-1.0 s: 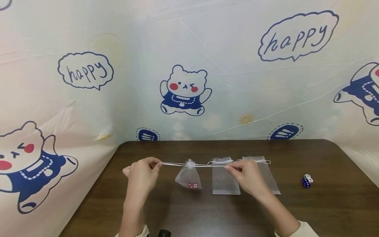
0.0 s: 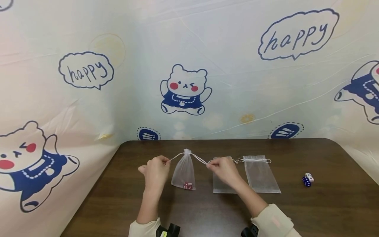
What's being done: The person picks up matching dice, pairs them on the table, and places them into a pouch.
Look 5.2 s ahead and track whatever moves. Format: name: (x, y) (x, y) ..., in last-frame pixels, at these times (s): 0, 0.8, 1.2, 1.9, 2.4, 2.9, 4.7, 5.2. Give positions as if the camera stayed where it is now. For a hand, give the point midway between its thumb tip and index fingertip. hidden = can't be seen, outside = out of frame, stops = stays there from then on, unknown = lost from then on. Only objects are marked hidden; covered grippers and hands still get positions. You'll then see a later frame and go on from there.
left hand: (163, 162) (171, 164) (171, 168) (180, 151) (218, 160) (225, 174) (225, 181) unknown
right hand: (202, 166) (198, 171) (198, 174) (212, 149) (229, 142) (248, 149) unknown

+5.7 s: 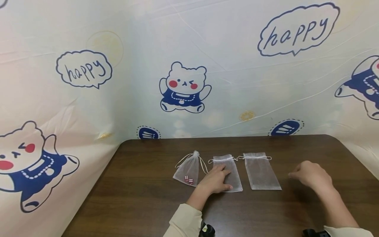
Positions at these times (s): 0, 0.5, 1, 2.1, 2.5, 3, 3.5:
blue die: hidden (256, 188) (247, 201) (249, 204) stops

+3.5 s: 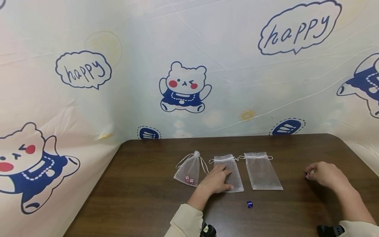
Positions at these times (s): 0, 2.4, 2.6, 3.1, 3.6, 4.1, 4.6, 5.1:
sheer white drawstring pouch: (230, 173) (230, 173) (230, 173) (230, 173) (230, 173) (231, 173) (232, 169) (239, 166)
blue die: (307, 176) (256, 200) (256, 202) stops
right hand: (302, 175) (251, 203) (251, 205) (252, 207) (252, 204) (250, 186) (249, 178) (246, 162)

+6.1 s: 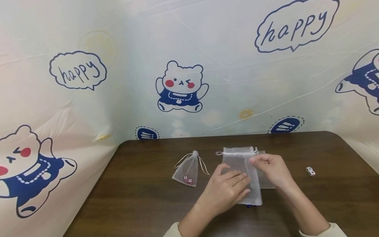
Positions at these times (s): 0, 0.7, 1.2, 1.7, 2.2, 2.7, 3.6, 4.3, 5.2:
sheer white drawstring pouch: (242, 173) (247, 157) (239, 167) (236, 170) (238, 170) (235, 174) (231, 173) (231, 175) (231, 178)
blue die: (255, 203) (255, 203) (255, 203) (255, 203) (255, 203) (255, 203) (255, 203) (256, 204) (259, 166)
left hand: (244, 184) (221, 166) (217, 156) (223, 161) (225, 164) (227, 167) (221, 162) (223, 165) (224, 167)
right hand: (246, 160) (261, 157) (250, 166) (244, 168) (247, 170) (246, 167) (245, 193) (252, 207) (254, 167)

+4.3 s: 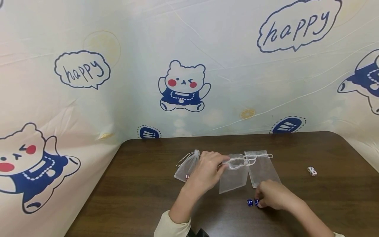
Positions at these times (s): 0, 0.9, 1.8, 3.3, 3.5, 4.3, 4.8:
blue die: (258, 203) (260, 165) (251, 154) (223, 182) (226, 183) stops
right hand: (253, 206) (256, 166) (248, 156) (238, 175) (238, 181) (243, 203) (245, 206)

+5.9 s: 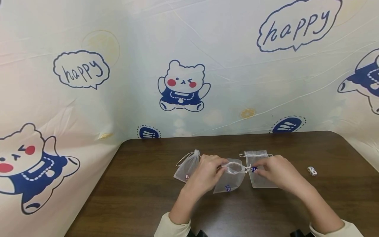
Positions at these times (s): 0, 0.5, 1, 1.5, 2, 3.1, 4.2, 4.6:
sheer white drawstring pouch: (230, 176) (231, 178) (232, 179) (232, 178) (232, 178) (232, 178) (250, 174) (247, 173)
sheer white drawstring pouch: (259, 172) (259, 172) (259, 172) (259, 172) (259, 172) (259, 172) (268, 169) (269, 169)
blue die: (253, 169) (254, 154) (249, 152) (240, 159) (234, 188) (233, 189) (259, 182) (254, 181)
blue die: (228, 188) (229, 189) (231, 191) (230, 190) (229, 189) (228, 190) (254, 184) (249, 183)
right hand: (248, 170) (249, 155) (245, 153) (237, 159) (239, 158) (247, 171) (260, 156) (261, 156)

